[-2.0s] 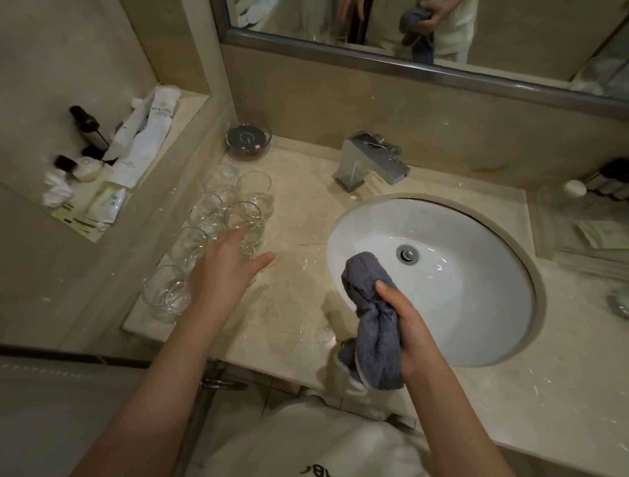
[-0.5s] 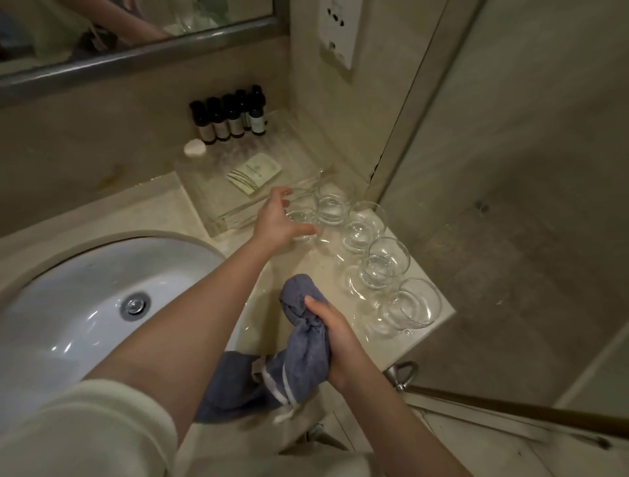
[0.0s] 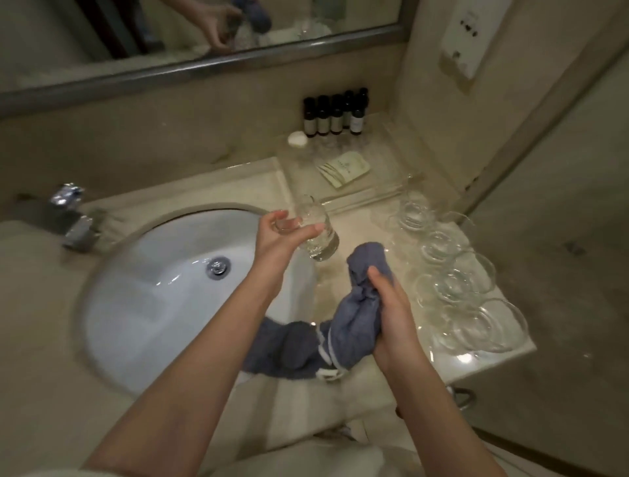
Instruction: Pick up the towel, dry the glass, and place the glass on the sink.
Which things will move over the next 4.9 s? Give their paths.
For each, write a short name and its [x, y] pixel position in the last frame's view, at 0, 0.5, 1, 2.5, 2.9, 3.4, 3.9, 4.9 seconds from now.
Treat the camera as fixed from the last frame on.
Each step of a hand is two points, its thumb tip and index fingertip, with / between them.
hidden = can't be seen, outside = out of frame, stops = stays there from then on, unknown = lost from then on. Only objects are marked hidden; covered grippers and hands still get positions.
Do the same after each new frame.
blue-grey towel: [344, 329] [184, 336] [155, 344] [31, 401] [61, 385] [89, 378] [24, 409] [81, 460]
clear drinking glass: [313, 232] [92, 337] outside outside outside outside outside outside
left hand: [325, 227]/[290, 209] [165, 273]/[179, 261] [57, 286]/[131, 288] outside outside outside/[27, 344] [11, 423]/[16, 334] [73, 418]/[73, 346]
right hand: [365, 270]/[357, 261] [167, 305]/[193, 247] [138, 281]/[154, 254] [1, 334]/[27, 291] [33, 322]/[63, 291] [47, 319]/[96, 298] outside [10, 445]/outside

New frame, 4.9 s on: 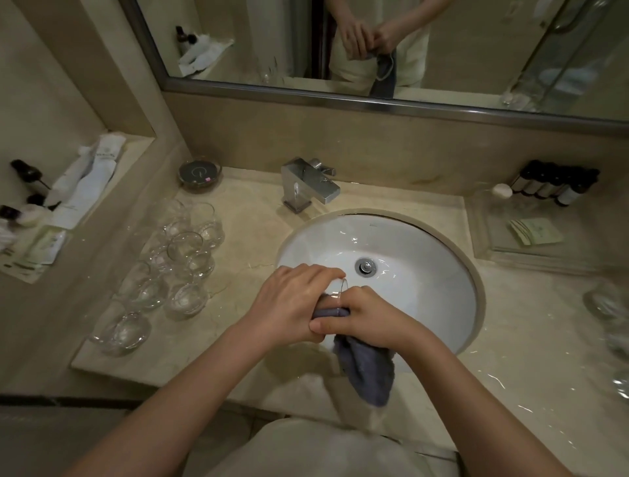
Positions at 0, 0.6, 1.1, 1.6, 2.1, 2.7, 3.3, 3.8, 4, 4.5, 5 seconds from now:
blue-grey towel: [364, 359] [362, 348] [364, 365] [365, 359] [362, 359] [378, 350] [373, 357] [381, 368] [381, 365] [357, 347] [322, 335]
clear drinking glass: [329, 298] [352, 276] [347, 293] [348, 281] [346, 290] [353, 285] [343, 300] [326, 325] [325, 321] [305, 316] [215, 331]
left hand: [327, 328]/[339, 278] [365, 255]/[351, 274] [360, 242]/[350, 269] [362, 248]/[350, 265] [355, 255]/[341, 262] [353, 274]/[345, 254] [356, 288]/[354, 258] [346, 332]/[368, 307] [350, 319]/[363, 300] [323, 308]/[329, 281] [237, 338]/[221, 297]
right hand: [310, 324]/[309, 328] [337, 296]/[331, 280] [326, 318]/[323, 286] [337, 302]/[329, 279] [331, 305]/[321, 291] [369, 292]/[335, 283] [344, 308]/[328, 294] [337, 333]/[321, 321] [342, 326]/[325, 308] [328, 304]/[321, 280] [315, 290]/[311, 277]

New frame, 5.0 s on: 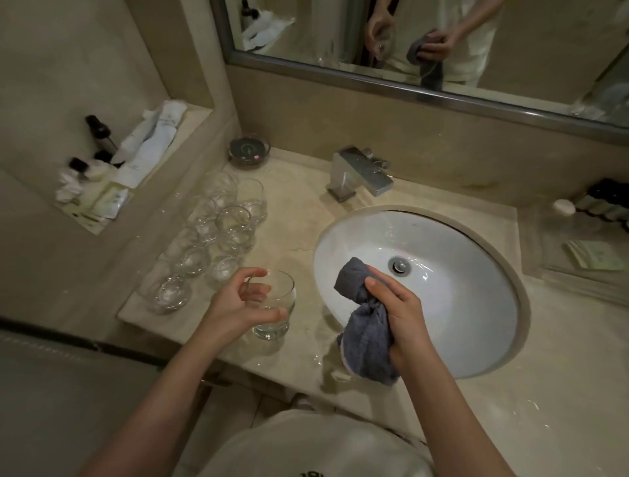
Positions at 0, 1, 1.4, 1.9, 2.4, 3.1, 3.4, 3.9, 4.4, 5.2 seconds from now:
blue-grey towel: [367, 327] [352, 330] [350, 332] [346, 333] [349, 335] [436, 362] [504, 400] [552, 427] [560, 426] [568, 413]
clear drinking glass: [269, 305] [210, 297] [206, 295] [202, 293] [200, 292] [208, 302] stops
clear drinking glass: outside outside outside outside outside outside outside outside outside [626, 288]
left hand: [285, 315]/[269, 274] [237, 305]/[195, 281] [230, 300]/[187, 278] [225, 299]/[183, 274] [224, 298]/[180, 268] [373, 275]/[361, 255] [522, 301]/[507, 280] outside outside outside
right hand: [365, 281]/[361, 268] [351, 285]/[346, 275] [349, 286]/[344, 276] [345, 289]/[342, 278] [349, 292]/[346, 283] [470, 326]/[456, 316] [555, 372]/[534, 360] [589, 399]/[585, 390] [591, 395]/[584, 386] [617, 384]/[622, 374]

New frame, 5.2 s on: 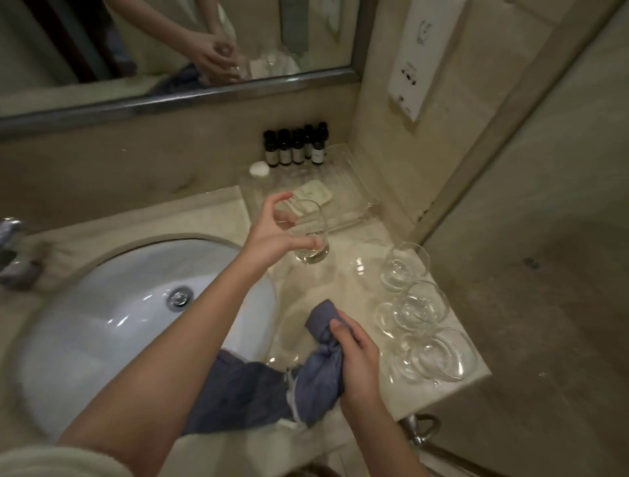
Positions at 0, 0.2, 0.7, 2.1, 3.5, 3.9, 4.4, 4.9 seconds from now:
blue-grey towel: [300, 384] [271, 381] [77, 426] [10, 438] outside outside outside outside
clear drinking glass: [306, 231] [240, 252] [117, 334] outside outside outside outside outside
left hand: [326, 243]/[296, 195] [244, 257]/[219, 228] [97, 320]/[113, 309] outside outside outside outside outside
right hand: [329, 324]/[328, 312] [303, 309]/[308, 294] [63, 380]/[78, 310] [25, 357]/[11, 325] outside outside [10, 365]/[25, 323] outside

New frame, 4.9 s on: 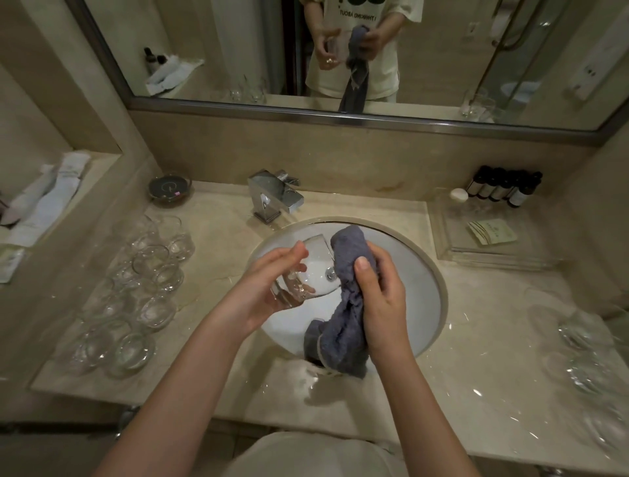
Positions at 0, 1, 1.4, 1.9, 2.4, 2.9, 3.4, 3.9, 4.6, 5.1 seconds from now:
blue-grey towel: [346, 307] [319, 347] [322, 344] [322, 344] [324, 344] [324, 347] [322, 349] [317, 346] [317, 351] [309, 356]
clear drinking glass: [307, 270] [317, 279] [321, 268] [320, 278] [312, 278] [318, 280] [310, 284] [310, 281] [307, 284] [286, 305]
left hand: [305, 245]/[312, 256] [335, 236]/[320, 249] [332, 245]/[324, 230] [329, 236]/[325, 238] [309, 227]/[318, 256] [327, 247]/[331, 240] [311, 263]/[321, 254] [313, 255]/[314, 258] [306, 258]/[309, 258] [281, 315]/[294, 288]
right hand: [356, 258]/[349, 243] [291, 305]/[293, 285] [302, 297]/[302, 268] [305, 294]/[303, 275] [306, 300]/[296, 285] [315, 307]/[298, 282] [311, 304]/[293, 288] [304, 307]/[289, 280] [304, 303]/[288, 286] [286, 322]/[273, 296]

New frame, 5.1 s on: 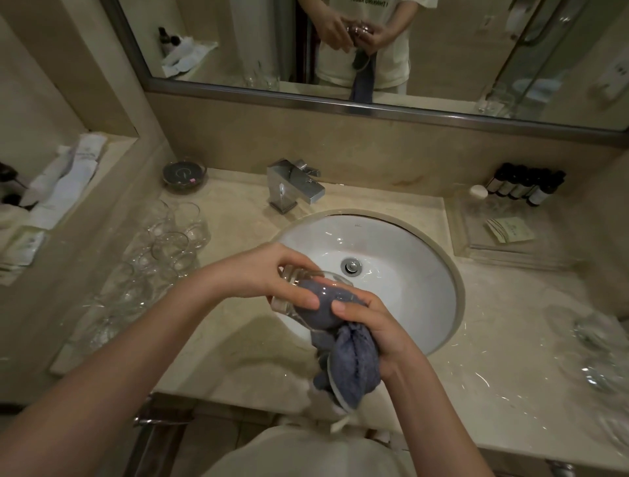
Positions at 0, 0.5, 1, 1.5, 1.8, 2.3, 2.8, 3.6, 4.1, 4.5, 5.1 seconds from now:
blue-grey towel: [346, 349] [305, 360] [316, 320] [315, 321] [314, 320] [317, 326] [320, 324] [510, 401] [547, 415] [546, 414] [541, 372]
clear drinking glass: [313, 297] [272, 318] [234, 261] [228, 236] [227, 232] [224, 233] [229, 239] stops
clear drinking glass: [599, 332] [599, 332] [599, 332] [599, 332] [599, 332] [599, 332] [599, 332] [599, 332] [599, 332] [590, 325] [506, 287]
left hand: [320, 307]/[325, 281] [279, 330]/[293, 315] [241, 276]/[248, 237] [238, 254]/[229, 216] [237, 247]/[230, 213] [230, 248]/[228, 212] [247, 235]/[237, 197] [535, 316]/[521, 295] [605, 342]/[626, 300] [609, 344]/[628, 308] [550, 288]/[516, 258]
right hand: [327, 314]/[305, 287] [279, 333]/[265, 306] [317, 279]/[308, 275] [326, 282]/[322, 268] [324, 282]/[320, 273] [328, 287]/[320, 277] [329, 284]/[324, 278] [568, 378]/[543, 363] [600, 382]/[554, 370] [593, 384]/[558, 369] [604, 339]/[585, 323]

